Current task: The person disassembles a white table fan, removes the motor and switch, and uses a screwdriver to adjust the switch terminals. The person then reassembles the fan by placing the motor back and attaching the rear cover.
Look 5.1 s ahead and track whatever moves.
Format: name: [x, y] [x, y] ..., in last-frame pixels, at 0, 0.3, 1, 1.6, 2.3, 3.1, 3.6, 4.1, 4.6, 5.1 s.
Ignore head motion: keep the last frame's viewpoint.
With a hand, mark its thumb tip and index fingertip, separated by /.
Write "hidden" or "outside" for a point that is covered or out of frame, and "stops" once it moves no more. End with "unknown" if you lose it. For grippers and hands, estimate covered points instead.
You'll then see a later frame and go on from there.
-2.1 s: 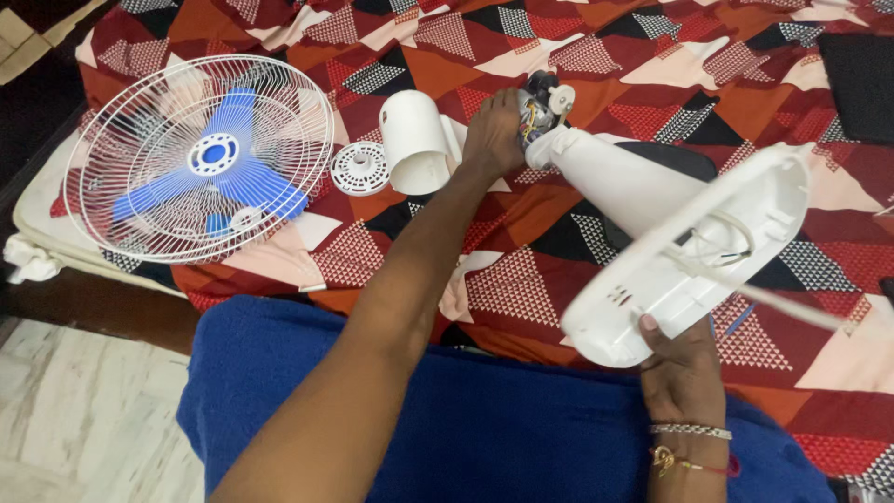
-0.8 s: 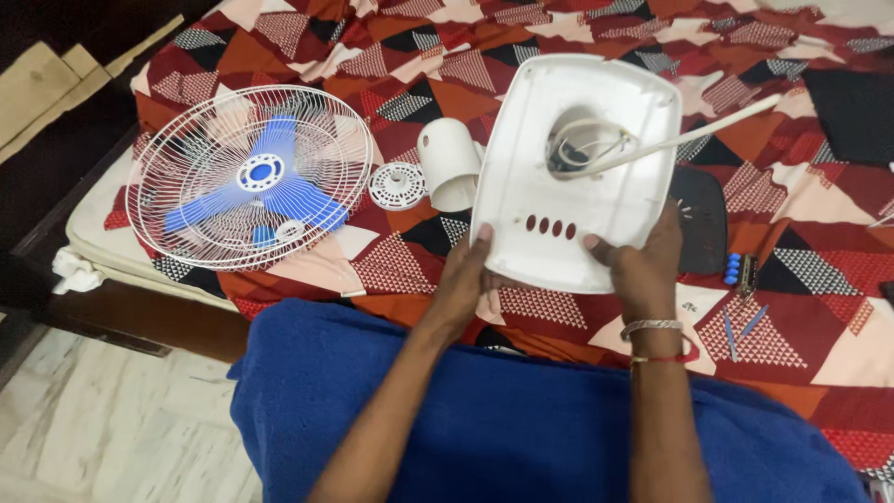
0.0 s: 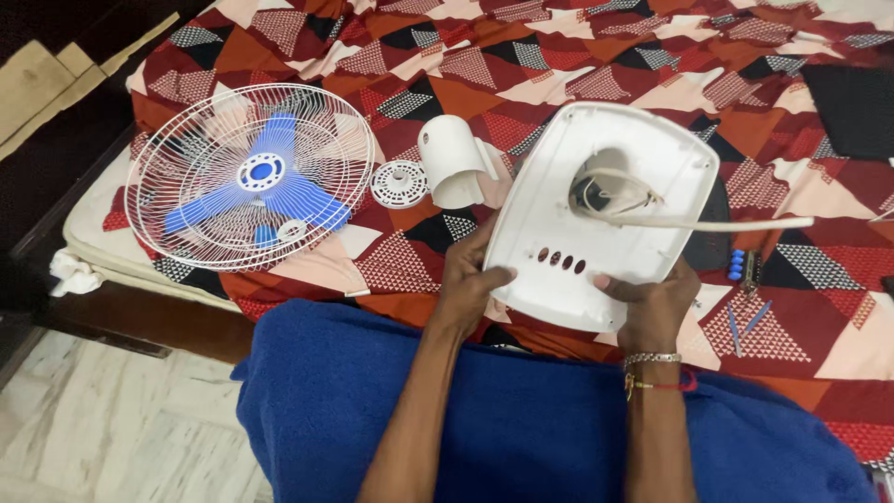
white table fan body with base: [603, 217] [615, 203] [596, 232] [608, 246] [602, 245] [578, 237] [590, 228] [579, 227] [592, 222] [594, 224]
white power cord: [677, 224] [692, 223] [655, 242] [679, 251] [656, 214] [603, 208] [605, 188] [592, 190] [610, 169] [602, 173]
left hand: [513, 280]/[511, 206] [520, 269]/[515, 200] [500, 252]/[523, 262] [509, 253]/[525, 256] [509, 250]/[524, 258] [493, 246]/[511, 254] [502, 246]/[521, 255] [493, 245]/[516, 257] [503, 246]/[523, 261] [506, 246]/[525, 261]
right hand: [602, 276]/[629, 239] [609, 268]/[645, 230] [602, 286]/[679, 230] [672, 264]/[668, 254] [629, 224]/[668, 227] [584, 249]/[600, 200] [606, 224]/[614, 173] [590, 229]/[589, 183] [583, 214]/[593, 165] [599, 188]/[599, 191]

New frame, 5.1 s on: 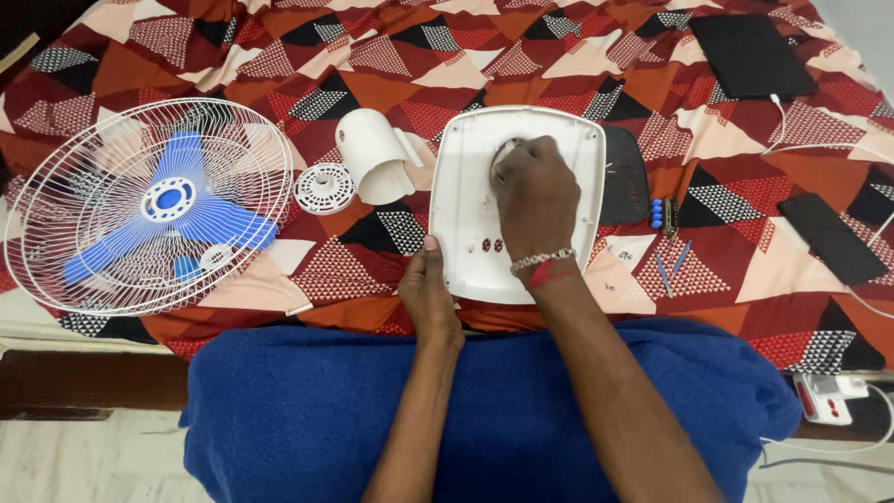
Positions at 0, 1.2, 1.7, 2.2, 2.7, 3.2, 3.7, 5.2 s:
white table fan body with base: [511, 204] [511, 192] [520, 199] [523, 188] [520, 180] [524, 187] [528, 191] [533, 186]
white power cord: [503, 156] [529, 154] stops
black switch with blue buttons: [664, 215] [664, 215] [661, 215] [681, 214] [675, 219] [654, 236] [577, 247] [538, 242]
left hand: [431, 239]/[453, 250] [418, 214]/[439, 227] [429, 208]/[430, 206] [434, 216]/[438, 219] [426, 225]/[420, 214] [427, 232]/[423, 221] [432, 230]/[426, 222] [479, 246]/[462, 210]
right hand: [508, 170]/[508, 173] [673, 229]/[680, 220] [659, 237]/[675, 238] [701, 222]/[691, 230] [690, 250]/[682, 252] [647, 284]/[651, 280] [557, 286]/[576, 263] [509, 271]/[552, 222]

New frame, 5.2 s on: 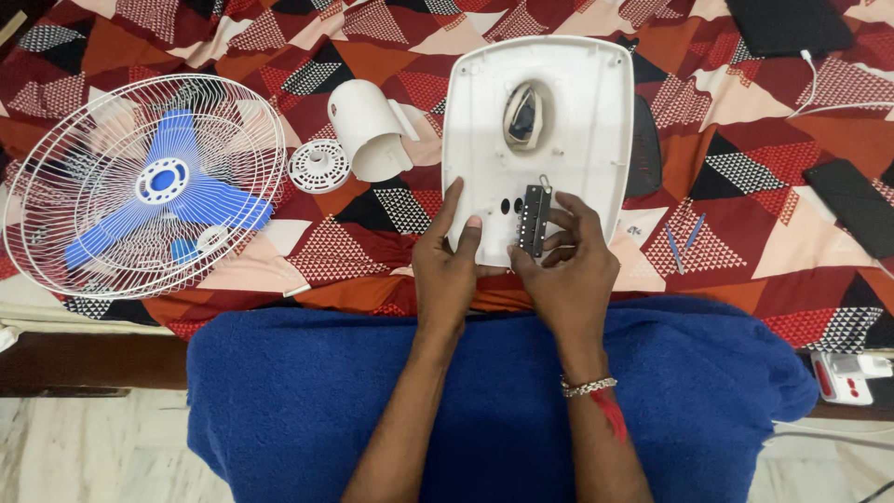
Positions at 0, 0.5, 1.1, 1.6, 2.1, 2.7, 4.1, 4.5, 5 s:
black switch with blue buttons: [534, 219] [529, 228] [523, 224] [521, 217] stops
right hand: [512, 248]/[559, 194] [546, 248]/[559, 185] [543, 238]/[602, 172] [539, 236]/[597, 166] [535, 234]/[619, 176] [538, 237]/[617, 175] [551, 234]/[557, 206] [533, 239]/[548, 201] [533, 233]/[545, 195]

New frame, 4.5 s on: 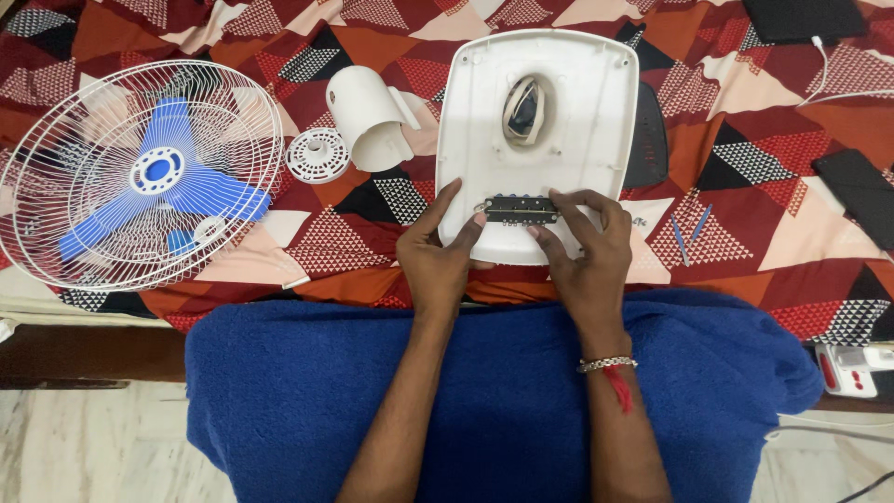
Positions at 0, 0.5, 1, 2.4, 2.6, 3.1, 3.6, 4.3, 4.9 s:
white table fan body with base: [536, 149] [530, 146] [516, 132] [535, 132] [532, 130] [537, 132] [532, 134] stops
left hand: [484, 214]/[462, 178] [484, 213]/[455, 177] [486, 214]/[452, 182] [495, 213]/[455, 178] [492, 211]/[462, 179] [515, 223]/[489, 186] [505, 217]/[481, 181] [506, 222]/[481, 184] [503, 224]/[476, 187]
right hand: [536, 231]/[552, 192] [536, 225]/[548, 186] [548, 220]/[590, 147] [555, 216]/[574, 182] [551, 217]/[572, 182] [553, 218]/[576, 183] [613, 209]/[640, 175] [665, 249]/[669, 228] [548, 217]/[588, 168]

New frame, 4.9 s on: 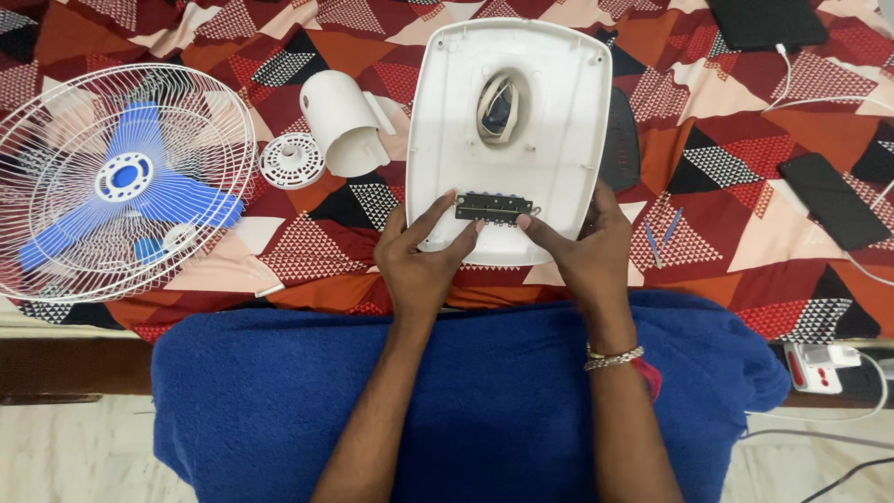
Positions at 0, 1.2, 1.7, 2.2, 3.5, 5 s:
small metal screw: hidden hidden hidden hidden [600, 255] [534, 212]
left hand: [476, 227]/[449, 190] [468, 211]/[445, 197] [478, 215]/[454, 197] [476, 213]/[454, 199] [483, 217]/[447, 195] [485, 218]/[457, 204]
right hand: [521, 220]/[559, 172] [511, 213]/[551, 166] [517, 210]/[558, 159] [529, 202]/[552, 168] [617, 251]/[613, 233] [536, 218]/[544, 191]

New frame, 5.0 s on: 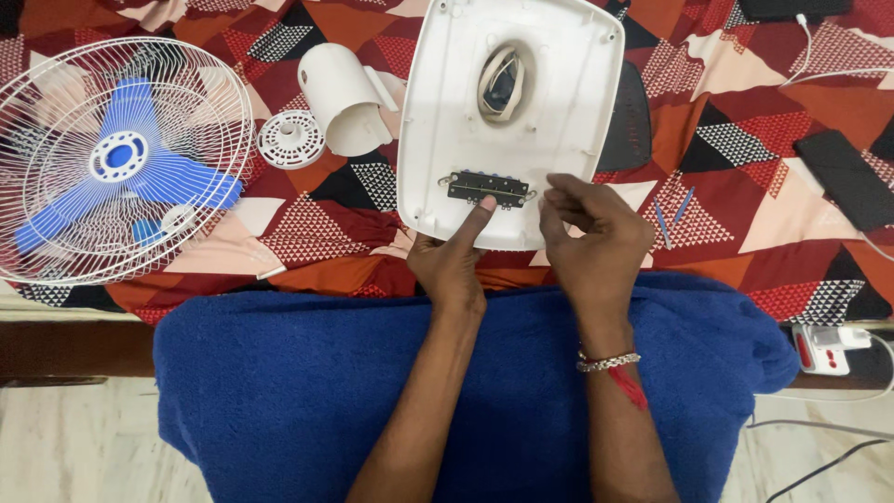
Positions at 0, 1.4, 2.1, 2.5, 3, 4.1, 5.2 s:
right hand: [544, 201]/[554, 172] [540, 197]/[648, 135] [533, 200]/[632, 154] [533, 202]/[630, 144] [531, 203]/[636, 147] [531, 205]/[539, 196] [536, 206]/[541, 195]

